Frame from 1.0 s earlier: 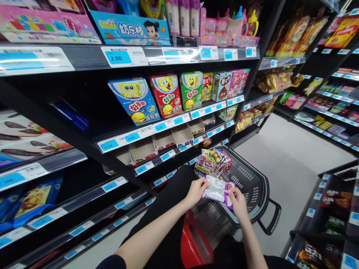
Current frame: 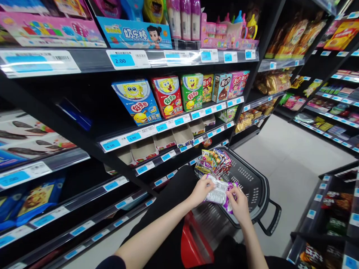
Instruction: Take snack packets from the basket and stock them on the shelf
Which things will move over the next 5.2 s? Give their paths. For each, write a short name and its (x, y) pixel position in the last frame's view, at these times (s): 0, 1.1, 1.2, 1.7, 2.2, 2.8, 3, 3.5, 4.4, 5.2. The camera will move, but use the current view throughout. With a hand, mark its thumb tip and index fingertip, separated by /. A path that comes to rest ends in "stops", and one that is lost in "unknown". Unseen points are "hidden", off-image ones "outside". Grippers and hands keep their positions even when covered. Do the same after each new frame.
purple and white candy packet: (220, 193) (215, 188) (218, 190) (222, 190) (209, 200) (220, 192) (220, 192) (232, 192) (233, 178) (232, 178)
left hand: (216, 186)/(214, 190) (206, 190)/(209, 187) (206, 191)/(208, 190) (212, 186)/(208, 193) (204, 188)/(208, 200) (210, 189)/(206, 188) (210, 188)/(205, 190) unknown
right hand: (227, 192)/(229, 198) (226, 191)/(224, 193) (226, 192)/(227, 200) (234, 188)/(231, 192) (216, 208)/(217, 215) (227, 193)/(226, 190) (230, 191)/(228, 194) (237, 194)/(236, 189) (231, 176)/(230, 175) (230, 175)/(230, 176)

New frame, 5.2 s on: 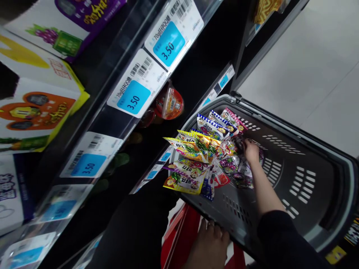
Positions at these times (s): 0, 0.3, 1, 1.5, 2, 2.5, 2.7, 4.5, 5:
purple and white candy packet: (247, 146) (245, 144) (256, 152) (246, 145) (246, 142) (249, 145) (250, 147) hidden (252, 142)
left hand: (224, 247)/(224, 231) (226, 246)/(226, 231) (226, 247)/(227, 227) (226, 244)/(226, 230) (227, 244)/(225, 229) (226, 245)/(226, 229) (225, 244)/(227, 228) (226, 242)/(227, 227) (225, 240)/(227, 226)
right hand: (243, 142)/(243, 141) (248, 145)/(245, 140) (267, 162)/(266, 157) (245, 148)/(248, 146) (243, 146)/(252, 141) (242, 152)/(257, 149) (244, 160)/(255, 154) unknown

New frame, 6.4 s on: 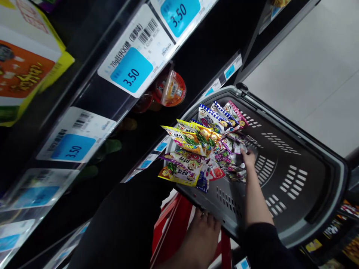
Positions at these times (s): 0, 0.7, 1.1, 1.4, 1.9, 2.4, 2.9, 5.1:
purple and white candy packet: (234, 152) (236, 151) (236, 152) (236, 153) (243, 139) (242, 137) (240, 139) (241, 146)
right hand: (243, 149)/(246, 151) (241, 146)/(239, 145) unknown

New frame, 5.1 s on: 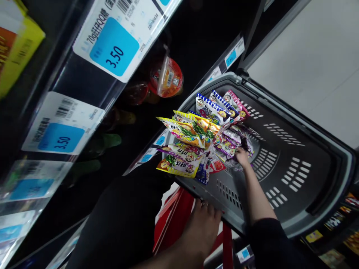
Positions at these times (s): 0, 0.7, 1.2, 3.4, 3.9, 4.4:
right hand: (234, 150)/(233, 147) (233, 159)/(230, 153) (237, 145)/(236, 147) unknown

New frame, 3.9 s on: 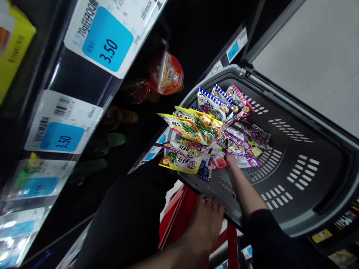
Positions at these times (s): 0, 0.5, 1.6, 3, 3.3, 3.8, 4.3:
purple and yellow candy packet: hidden hidden hidden (234, 156) (235, 153) (249, 153) (250, 152)
left hand: (219, 214)/(219, 209) (219, 216)/(219, 209) (218, 215)/(218, 209) (217, 190)/(219, 175) (222, 197)/(224, 185) (222, 202)/(224, 189) (221, 206)/(221, 191)
right hand: (224, 153)/(226, 155) (238, 151)/(236, 144) (225, 147)/(227, 151) (225, 155)/(227, 156) (239, 148)/(246, 142) (234, 158)/(233, 152) (226, 155)/(225, 148)

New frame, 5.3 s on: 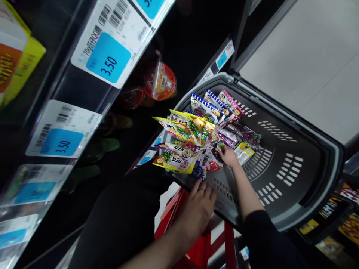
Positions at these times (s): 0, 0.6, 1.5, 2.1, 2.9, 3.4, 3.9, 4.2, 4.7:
purple and yellow candy packet: (243, 153) (238, 148) (231, 141) (228, 136) (228, 136) hidden hidden hidden hidden

